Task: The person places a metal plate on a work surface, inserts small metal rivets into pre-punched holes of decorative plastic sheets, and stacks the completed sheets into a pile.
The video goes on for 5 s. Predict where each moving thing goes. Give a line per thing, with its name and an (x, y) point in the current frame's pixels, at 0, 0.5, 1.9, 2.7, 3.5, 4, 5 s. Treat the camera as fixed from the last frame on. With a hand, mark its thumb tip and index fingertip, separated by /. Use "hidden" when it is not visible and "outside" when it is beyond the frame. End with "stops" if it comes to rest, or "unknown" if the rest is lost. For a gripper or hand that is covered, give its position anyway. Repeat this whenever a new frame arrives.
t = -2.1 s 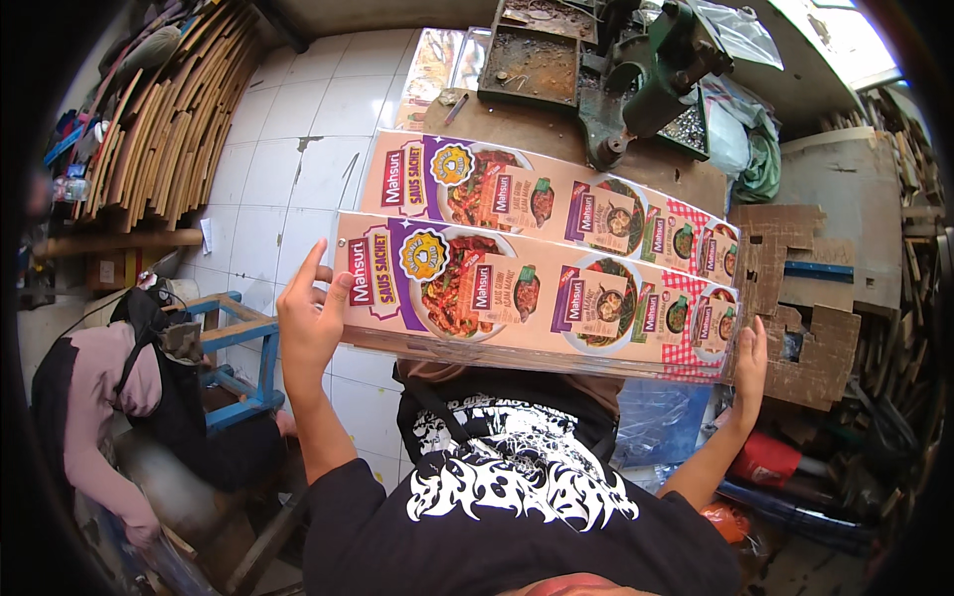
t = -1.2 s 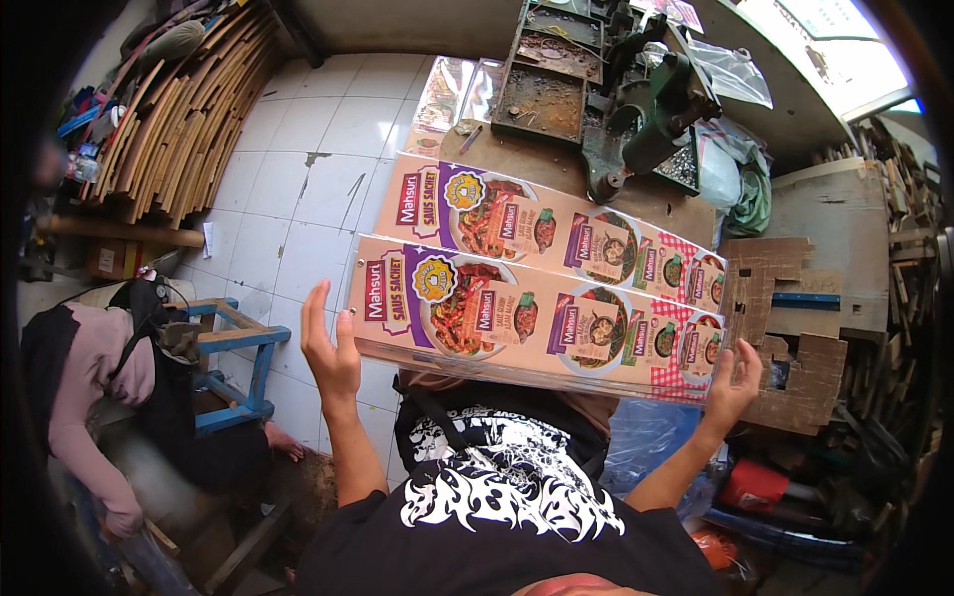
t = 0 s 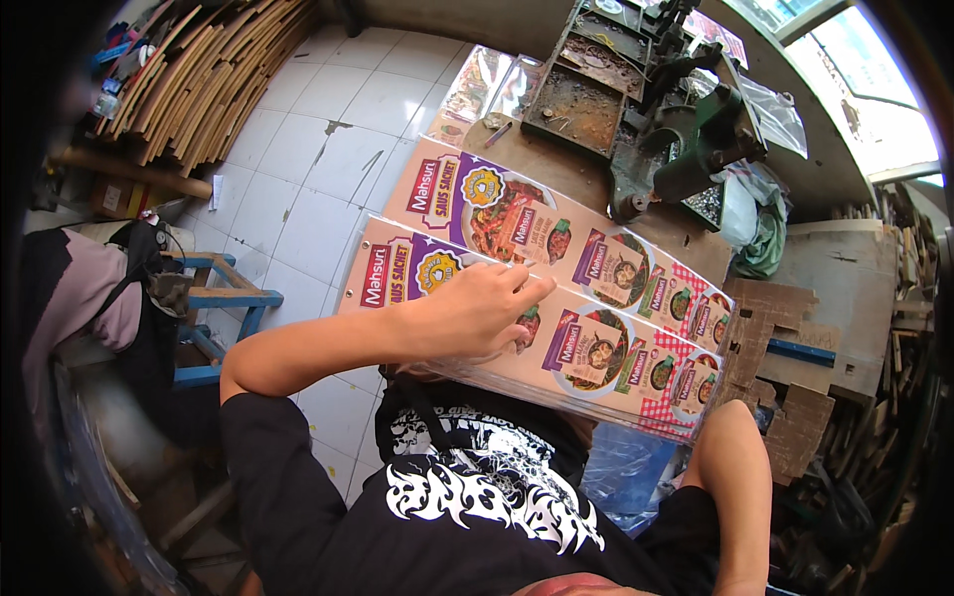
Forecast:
printed Mahsuri plastic sheet with grey back: (569, 243) (569, 243) (571, 249) (597, 229) (579, 299) (555, 320) (559, 311)
left hand: (522, 333)/(547, 286) (439, 179)/(444, 158) (409, 159)/(409, 150) (406, 134)/(407, 127) (371, 197)/(389, 166) (392, 241)/(386, 205) (433, 249)/(439, 226)
right hand: outside (709, 473)/(708, 434) (734, 311)/(736, 303) (769, 321)/(769, 311) (787, 468)/(774, 459) (733, 461)/(742, 420) (732, 407)/(736, 394)

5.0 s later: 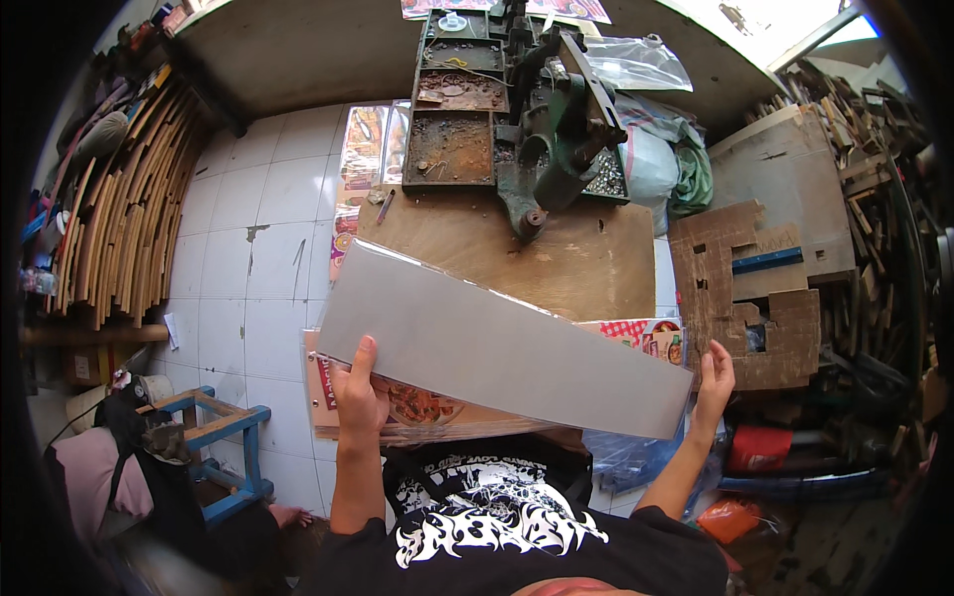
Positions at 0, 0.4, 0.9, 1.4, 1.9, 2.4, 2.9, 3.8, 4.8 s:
printed Mahsuri plastic sheet with grey back: (501, 346) (502, 348) (500, 349) (501, 346) (498, 345) (493, 344) (489, 340) (578, 305) (577, 306)
left hand: (366, 340)/(365, 315) (361, 342)/(359, 316) (363, 335)/(367, 310) (357, 337)/(362, 311) (362, 341)/(362, 314) (361, 342)/(358, 316) (350, 336)/(365, 309) (491, 251)/(496, 250) (497, 252)/(504, 248)
right hand: (709, 354)/(709, 339) (615, 205)/(614, 196) (579, 169)/(572, 161) (579, 169)/(575, 164) (583, 168)/(582, 167) (541, 220)/(538, 214) (566, 338)/(551, 302) (644, 337)/(645, 309) (647, 335)/(648, 311)

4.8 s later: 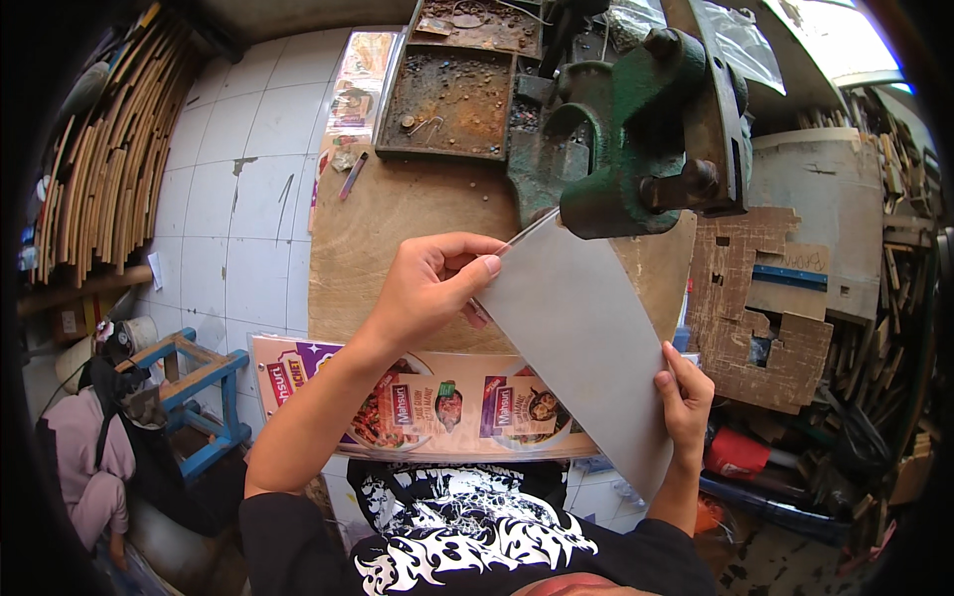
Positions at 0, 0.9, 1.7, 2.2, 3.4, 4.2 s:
left hand: (496, 262)/(507, 250) (493, 257)/(503, 262) (493, 254)/(504, 261) (493, 254)/(504, 261) (487, 252)/(494, 258) (482, 251)/(488, 258)

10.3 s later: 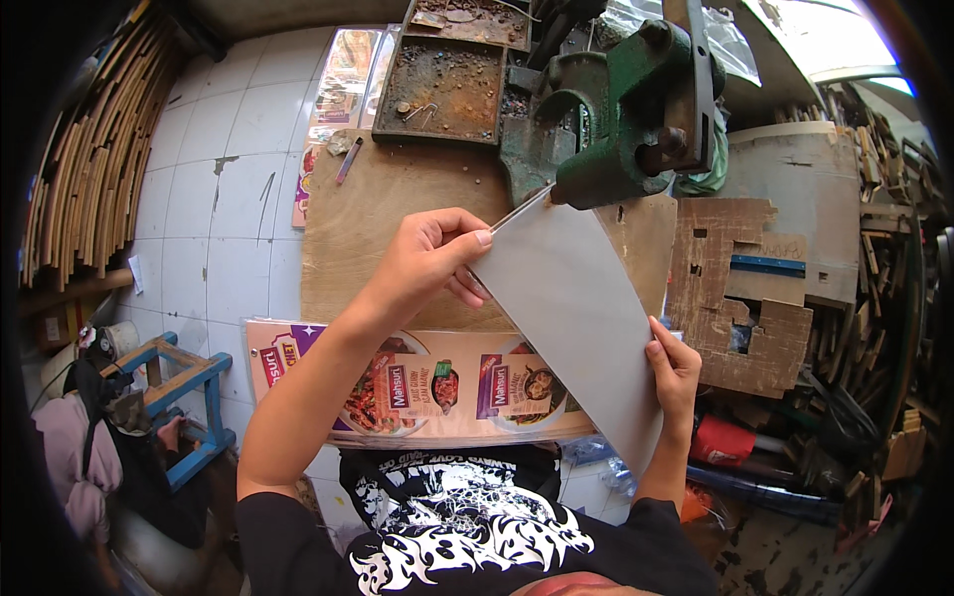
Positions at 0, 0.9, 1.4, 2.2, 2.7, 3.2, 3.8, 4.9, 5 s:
printed Mahsuri plastic sheet with grey back: (581, 311) (592, 356) (580, 367) (575, 363) (577, 361) (578, 361) (575, 360) (592, 352) (595, 341)
small metal rivet: hidden (583, 234) (532, 243) (533, 242) (532, 242) (536, 243) (536, 241) (583, 221) (591, 206)
left hand: (491, 234)/(495, 245) (514, 282)/(513, 282) (486, 289)/(482, 296) (484, 287)/(481, 294) (483, 287)/(482, 294) (483, 286)/(483, 296) (487, 288)/(484, 295) (522, 262)/(516, 268) (527, 238)/(524, 243)
right hand: (650, 343)/(652, 320) (646, 387)/(653, 363) (661, 312)/(661, 299) (643, 152)/(640, 149) (641, 155)/(644, 152) (630, 160)/(630, 160) (560, 203)/(561, 189) (618, 315)/(628, 277) (622, 301)/(632, 263)

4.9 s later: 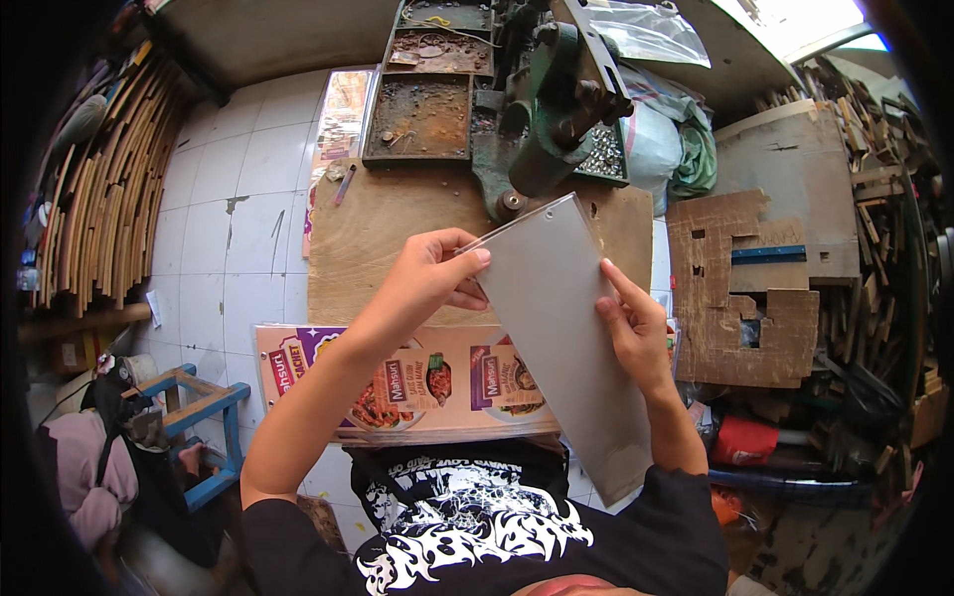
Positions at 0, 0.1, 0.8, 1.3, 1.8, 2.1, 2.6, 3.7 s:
printed Mahsuri plastic sheet with grey back: (574, 337) (576, 326) (582, 316) stops
left hand: (493, 254)/(492, 263) (496, 233)/(497, 241) (498, 210)/(502, 213) (497, 209)/(503, 210) (498, 211)/(504, 210) (498, 213)/(505, 210) (492, 202)/(500, 213) (477, 203)/(493, 213)
right hand: (600, 302)/(604, 264) (602, 288)/(606, 251) (613, 263)/(615, 230) stops

